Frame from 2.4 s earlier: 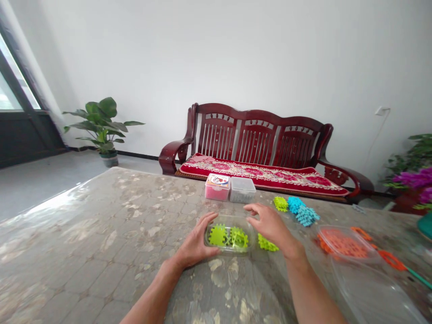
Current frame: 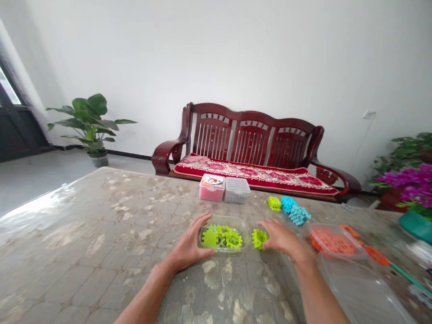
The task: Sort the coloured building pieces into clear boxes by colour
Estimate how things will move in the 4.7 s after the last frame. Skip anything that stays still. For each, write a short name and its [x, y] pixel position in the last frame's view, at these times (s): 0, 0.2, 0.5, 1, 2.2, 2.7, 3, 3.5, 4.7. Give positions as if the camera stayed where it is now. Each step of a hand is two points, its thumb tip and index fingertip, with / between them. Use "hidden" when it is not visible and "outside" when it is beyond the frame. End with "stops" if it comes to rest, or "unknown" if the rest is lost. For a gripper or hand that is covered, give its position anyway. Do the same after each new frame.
green square frame piece: [259, 238] [258, 237] [254, 222] [234, 229] [233, 236] hidden hidden hidden hidden
green square frame piece: hidden hidden [261, 241] hidden [259, 239] [241, 225] [215, 229] [209, 232] [211, 233]
green building piece: hidden hidden hidden hidden hidden hidden [260, 237] [260, 237] [233, 230]
right hand: [269, 246]/[256, 226] [270, 245]/[255, 227] [258, 233]/[250, 215] [239, 239]/[230, 220] [270, 248]/[256, 233] [247, 233]/[236, 216] [223, 234]/[210, 221] [220, 232]/[215, 236] [238, 237]/[229, 220]

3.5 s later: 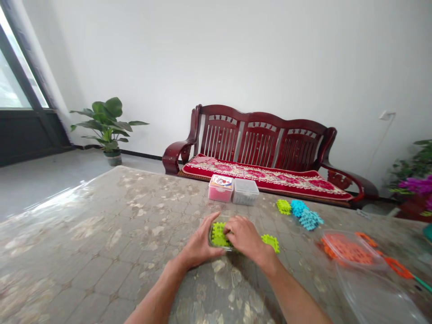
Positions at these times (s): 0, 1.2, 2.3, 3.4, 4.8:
green building piece: [270, 241] [243, 231] [241, 237] hidden hidden
green solid square piece: hidden hidden [269, 243] [220, 236] [220, 236]
stack of green building pieces: [284, 207] [284, 207] [284, 207] [284, 207] [272, 220]
right hand: [229, 233]/[225, 236] [248, 239]/[239, 222] [272, 252]/[262, 232] [236, 222]/[230, 210] [280, 229]/[272, 223]

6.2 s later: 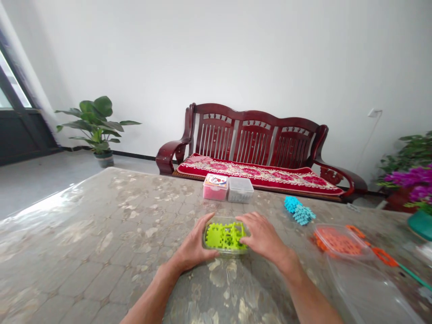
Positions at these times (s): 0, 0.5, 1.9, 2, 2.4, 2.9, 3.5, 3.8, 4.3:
green solid square piece: hidden [265, 235] [238, 235] [239, 236] [239, 236] [239, 236] hidden hidden hidden
green solid square piece: hidden hidden hidden hidden [263, 236] [255, 222] [224, 231] stops
right hand: [245, 237]/[235, 221] [263, 229]/[255, 220] [247, 238]/[234, 235] [253, 235]/[240, 228] [274, 248]/[261, 231] [259, 233]/[250, 214] [232, 232]/[228, 233] [233, 232]/[228, 235] [234, 233]/[228, 238]

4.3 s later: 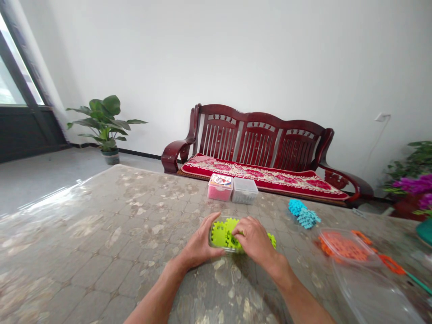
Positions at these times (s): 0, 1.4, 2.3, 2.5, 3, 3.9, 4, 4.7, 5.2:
green toothed building piece: [271, 238] [231, 227] [235, 226] stops
small green frame piece: hidden hidden [267, 241] [267, 241] [269, 241] [229, 235] [227, 234] hidden hidden
right hand: [239, 233]/[232, 238] [237, 236]/[229, 220] [257, 226]/[252, 220] [273, 248]/[265, 227] [276, 249]/[268, 234] [237, 237]/[226, 231] [236, 238]/[224, 233] [266, 248]/[259, 235] [335, 292]/[322, 261]

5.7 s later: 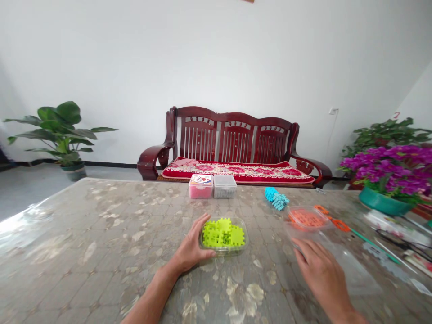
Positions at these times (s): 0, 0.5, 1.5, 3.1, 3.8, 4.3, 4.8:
clear box for green pieces: [223, 236] [223, 236] [223, 236] [223, 236] [223, 236] [227, 232] [249, 209]
clear plastic lid: [324, 252] [235, 227] [218, 229] [224, 229] [225, 230] [233, 231] [254, 204]
left hand: [217, 253]/[210, 216] [207, 234]/[210, 218] [204, 232]/[206, 215] unknown
right hand: [297, 250]/[289, 241] [226, 238]/[218, 232] [230, 227]/[228, 213] [230, 223]/[229, 215] [230, 223]/[228, 216] [249, 220]/[242, 214] [275, 225]/[269, 222]

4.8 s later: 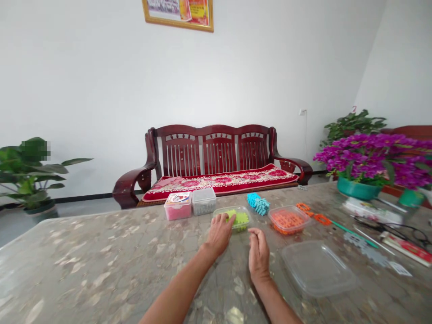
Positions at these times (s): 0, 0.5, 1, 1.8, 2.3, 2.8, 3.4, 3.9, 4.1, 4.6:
clear box for green pieces: [234, 221] [234, 205] [232, 201] stops
clear plastic lid: [233, 215] [234, 200] [231, 196] stops
empty clear box with lid: [317, 268] [317, 268] [317, 268] [301, 264] [197, 259] [194, 251] [190, 249] [186, 251] [184, 251] [188, 252]
left hand: [227, 228]/[235, 217] [228, 207]/[232, 206] [224, 210]/[231, 203] [246, 298]/[244, 246] [184, 284]/[192, 247] [180, 271]/[188, 246] [194, 270]/[197, 257] [196, 269]/[194, 257] stops
right hand: [254, 234]/[249, 231] [244, 235]/[237, 232] [243, 236]/[236, 233] [310, 250]/[315, 241] [221, 248]/[215, 235] [220, 262]/[208, 251] [200, 273]/[194, 258] [199, 269]/[192, 262] [198, 267]/[191, 263] [197, 266]/[192, 264]

